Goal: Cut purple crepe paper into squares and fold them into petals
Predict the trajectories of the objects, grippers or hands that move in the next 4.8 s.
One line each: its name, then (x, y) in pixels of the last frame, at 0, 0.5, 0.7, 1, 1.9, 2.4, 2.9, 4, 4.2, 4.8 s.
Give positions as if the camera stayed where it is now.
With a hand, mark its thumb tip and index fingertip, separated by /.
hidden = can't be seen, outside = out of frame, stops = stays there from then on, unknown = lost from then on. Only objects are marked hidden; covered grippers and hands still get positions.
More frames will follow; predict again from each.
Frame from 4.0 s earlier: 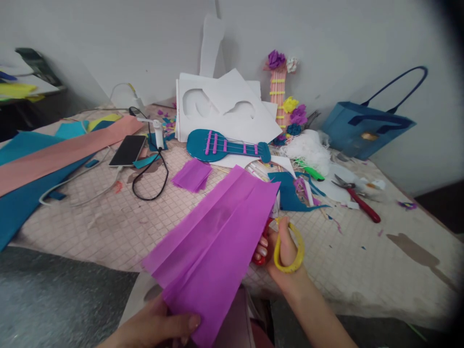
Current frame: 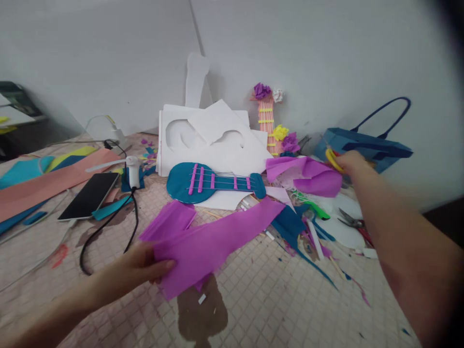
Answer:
scissors with red and yellow handles: hidden hidden hidden (250, 235) (246, 242) (244, 244) (235, 249) (239, 249) (249, 242) (264, 233)
long purple crepe paper strip: (218, 242) (210, 256) (206, 259) (206, 259) (206, 259) (206, 259) (206, 259) (206, 259) (206, 259) (213, 230)
bunch of blue, pink and yellow crepe strips: (47, 182) (47, 182) (47, 182) (47, 182) hidden hidden (230, 10) (290, 188) stops
left hand: (176, 265)/(170, 268) (162, 270)/(168, 248) (136, 276)/(145, 258) (113, 262)/(119, 259) unknown

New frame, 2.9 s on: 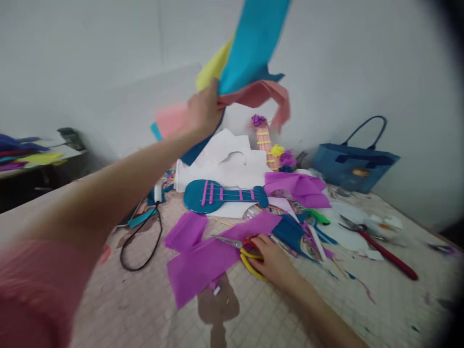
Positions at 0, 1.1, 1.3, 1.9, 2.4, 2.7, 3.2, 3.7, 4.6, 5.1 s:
scissors with red and yellow handles: (244, 249) (246, 248) (255, 242) (267, 234) (274, 227) (280, 228) (276, 228) (273, 230) (299, 224) hidden
long purple crepe paper strip: (218, 254) (218, 254) (218, 254) (224, 232) (224, 234) (224, 234) (221, 233) (214, 246) (254, 247) (255, 249)
bunch of blue, pink and yellow crepe strips: (228, 92) (289, 196) stops
left hand: (225, 98)/(216, 87) (239, 205)/(243, 198) (212, 233)/(214, 229) (214, 239)/(215, 230) (231, 220)/(236, 223) (242, 200)/(243, 190) (218, 225)/(214, 224) (227, 221)/(223, 221) (221, 233)/(223, 218) (243, 313)/(245, 269)
right hand: (249, 256)/(246, 245) (251, 256)/(249, 242) (257, 251)/(256, 236) (265, 238)/(264, 231) (272, 231)/(272, 227) (278, 230)/(278, 226) (275, 231)/(275, 227) (267, 229)/(264, 236) (282, 231)/(293, 229) unknown

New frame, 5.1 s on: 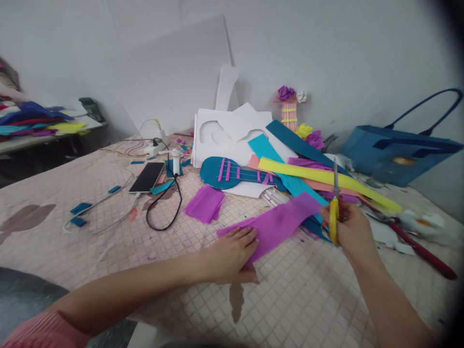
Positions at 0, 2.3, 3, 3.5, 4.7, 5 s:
scissors with red and yellow handles: hidden hidden (267, 229) (276, 224) (300, 217) (267, 233)
long purple crepe paper strip: (274, 226) (266, 236) (269, 235) (269, 235) (272, 237) (267, 239)
left hand: (259, 279)/(262, 242) (230, 235)/(230, 233) (221, 236)/(224, 232) (230, 251)/(231, 242) (224, 263)/(226, 265) (215, 270)/(222, 273)

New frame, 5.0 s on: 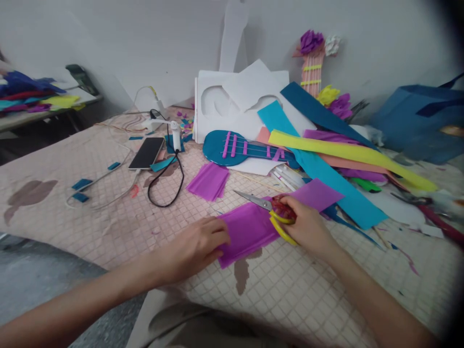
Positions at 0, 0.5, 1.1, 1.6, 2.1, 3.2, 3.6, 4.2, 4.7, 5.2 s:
scissors with red and yellow handles: (276, 212) (271, 214) (276, 212) (266, 217) (268, 215) (261, 217) (261, 218) (286, 207) (266, 227) (266, 225)
purple crepe paper square: (245, 231) (242, 231) (244, 231) (241, 232) (238, 234) (237, 236) (238, 237) (241, 231) (240, 238) (237, 238)
left hand: (219, 246)/(226, 249) (228, 259)/(226, 265) (226, 268)/(226, 268) (229, 262)/(232, 259) (213, 226)/(214, 227) (209, 226)/(210, 227) (231, 251)/(236, 249) (233, 263)/(245, 250) (232, 264)/(245, 246) (217, 235)/(223, 224)
right hand: (273, 217)/(276, 206) (268, 221)/(271, 212) (269, 218)/(272, 209) (262, 222)/(265, 214) (262, 222)/(264, 213) (258, 224)/(261, 216) (258, 225)/(261, 217) (272, 219)/(277, 206) (263, 235)/(264, 224) (262, 234)/(264, 225)

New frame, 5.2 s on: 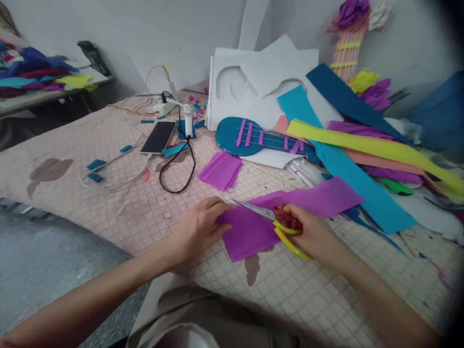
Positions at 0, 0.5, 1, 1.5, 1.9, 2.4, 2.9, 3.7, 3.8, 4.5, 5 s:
scissors with red and yellow handles: (279, 219) (279, 220) (279, 219) (278, 219) (278, 219) (279, 220) (296, 210) (328, 198) (338, 207) (316, 215) (303, 220)
long purple crepe paper strip: (286, 211) (288, 211) (287, 211) (287, 212) (287, 212) (287, 211) (286, 213) (291, 211) (291, 210) (294, 210) (297, 213)
purple crepe paper square: (249, 230) (249, 230) (248, 230) (248, 229) (248, 230) (250, 229) (254, 222) (256, 217) (255, 216) (251, 217) (249, 228)
left hand: (229, 225)/(235, 215) (229, 217)/(229, 215) (228, 214)/(230, 212) (228, 213)/(231, 208) (230, 214)/(228, 216) (233, 236)/(238, 238) (253, 254)/(269, 248) (252, 251)/(272, 251) (252, 251)/(274, 249) (276, 246)/(270, 241) (260, 209)/(249, 195)
right hand: (274, 229)/(277, 219) (274, 228)/(276, 217) (275, 228)/(277, 216) (274, 227)/(279, 217) (275, 228)/(278, 217) (275, 228)/(277, 216) (283, 221)/(287, 206) (310, 212)/(314, 206) (328, 221)/(321, 216) (316, 224)/(301, 229) (298, 222)/(292, 230)

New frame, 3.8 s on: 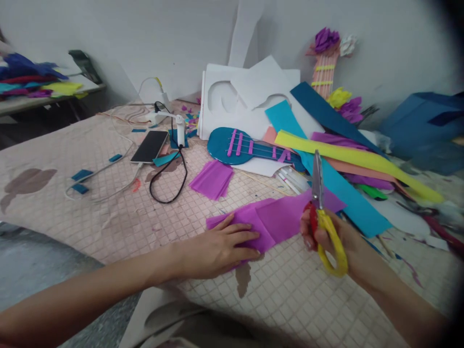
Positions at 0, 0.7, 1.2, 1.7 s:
scissors with red and yellow handles: (320, 215) (301, 223) (290, 228) (291, 226)
purple crepe paper square: (245, 225) (242, 225) (240, 237) (240, 233)
left hand: (243, 261)/(264, 258) (267, 254)/(261, 249) (250, 217)/(240, 203) (252, 218)/(243, 209)
right hand: (311, 229)/(307, 223) (300, 232)/(289, 237) (285, 230)/(281, 238) (285, 232)/(278, 238)

